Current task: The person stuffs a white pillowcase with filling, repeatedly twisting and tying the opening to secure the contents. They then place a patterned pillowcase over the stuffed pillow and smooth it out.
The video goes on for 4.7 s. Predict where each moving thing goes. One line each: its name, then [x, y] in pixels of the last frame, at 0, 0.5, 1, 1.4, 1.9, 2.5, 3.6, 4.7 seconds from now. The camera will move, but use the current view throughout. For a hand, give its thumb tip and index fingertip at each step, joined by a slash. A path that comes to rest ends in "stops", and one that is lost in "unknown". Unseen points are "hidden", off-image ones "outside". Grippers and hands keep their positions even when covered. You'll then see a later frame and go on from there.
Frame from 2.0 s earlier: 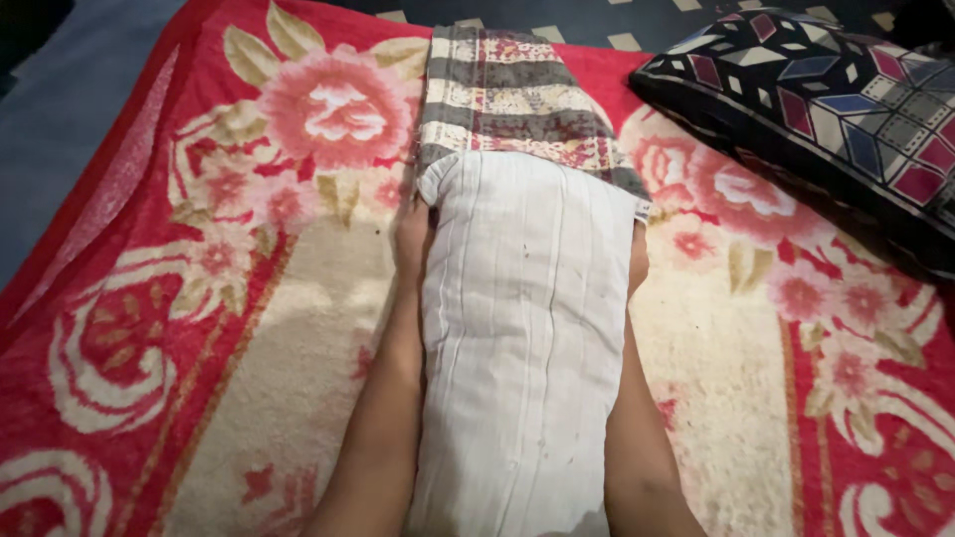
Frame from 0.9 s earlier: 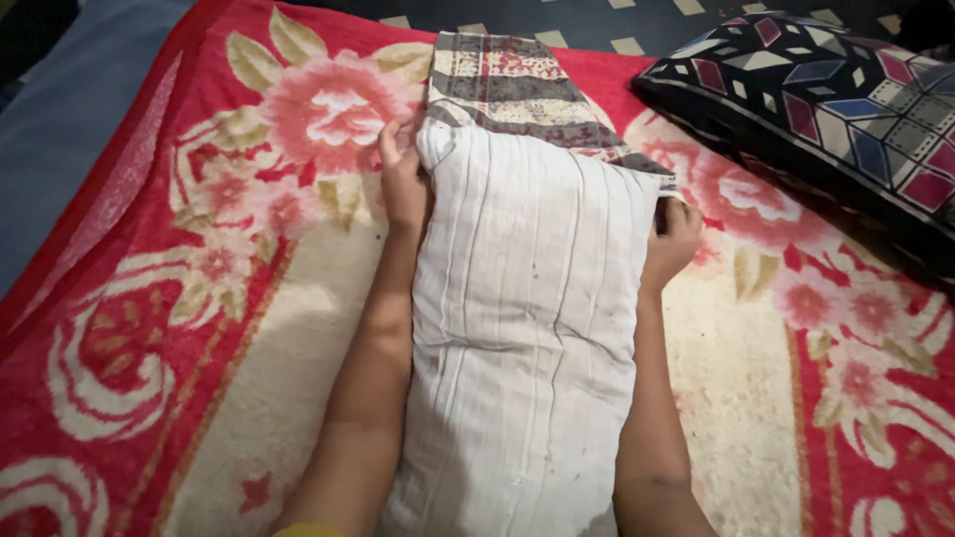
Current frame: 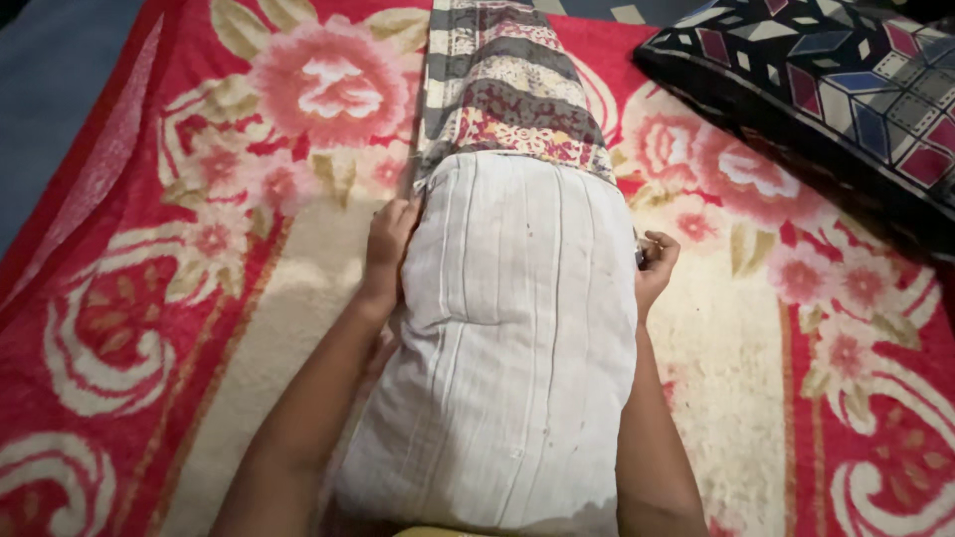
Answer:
white pillow: [510, 321] [502, 341] [514, 345] [494, 350] [490, 340] [491, 324] [496, 373] [488, 373]
gray striped patterned pillowcase: [510, 92] [510, 109] [517, 112] [498, 131] [538, 171] [539, 181] [502, 221] [447, 235]
left hand: [417, 208]/[415, 209] [458, 193]/[458, 171] [598, 204]/[592, 178] [614, 237]/[614, 231] [514, 189]/[525, 175] [412, 239]/[425, 239] [455, 292]/[458, 291] [410, 303]/[405, 271]
right hand: [626, 240]/[646, 239] [566, 269]/[614, 229] [554, 266]/[576, 223] [536, 249]/[545, 231] [557, 226]/[567, 211] [573, 232]/[587, 211] [477, 325]/[477, 298] [400, 354]/[400, 331]

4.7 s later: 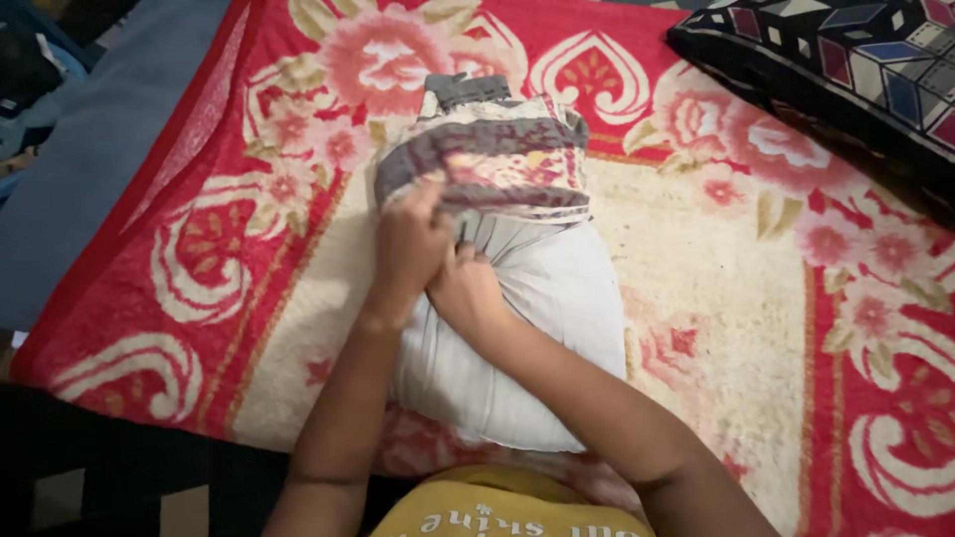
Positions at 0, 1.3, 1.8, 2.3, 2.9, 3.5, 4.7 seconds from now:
white pillow: [515, 291] [547, 275] [545, 280] [604, 294] [667, 308] [587, 348] hidden
gray striped patterned pillowcase: [485, 157] [499, 143] [503, 157] [498, 185] [518, 217] [506, 194] [531, 277]
left hand: [449, 218]/[446, 188] [467, 229]/[451, 204] [432, 232]/[434, 222] [521, 318]/[529, 301] [506, 379]/[503, 366] [593, 312]/[565, 273] [552, 234]/[525, 198]
right hand: [437, 273]/[438, 254] [572, 287]/[574, 269] [729, 371]/[738, 345] [495, 240]/[500, 217] [496, 232]/[495, 212] [618, 299]/[632, 265] [581, 397]/[572, 371]

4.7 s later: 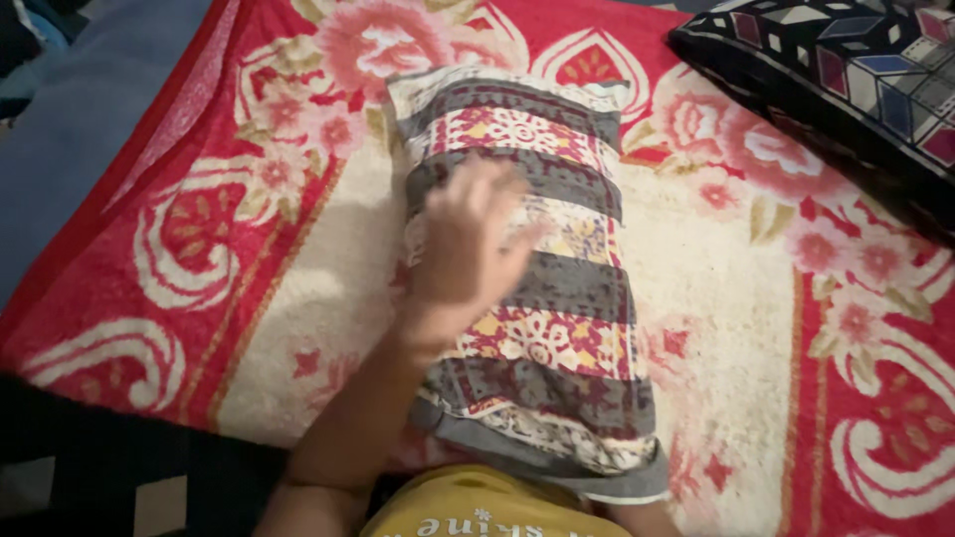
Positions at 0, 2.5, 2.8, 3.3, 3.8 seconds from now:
gray striped patterned pillowcase: [530, 268] [543, 234] [541, 239] [549, 227] [565, 227]
left hand: [556, 224]/[529, 186] [579, 326]/[561, 278] [555, 321]/[547, 273] [547, 296]/[538, 263] [482, 301]/[445, 265]
right hand: [578, 389]/[569, 363] [547, 239]/[565, 202] [537, 203]/[550, 158] [530, 168]/[549, 125] [648, 337]/[713, 319]

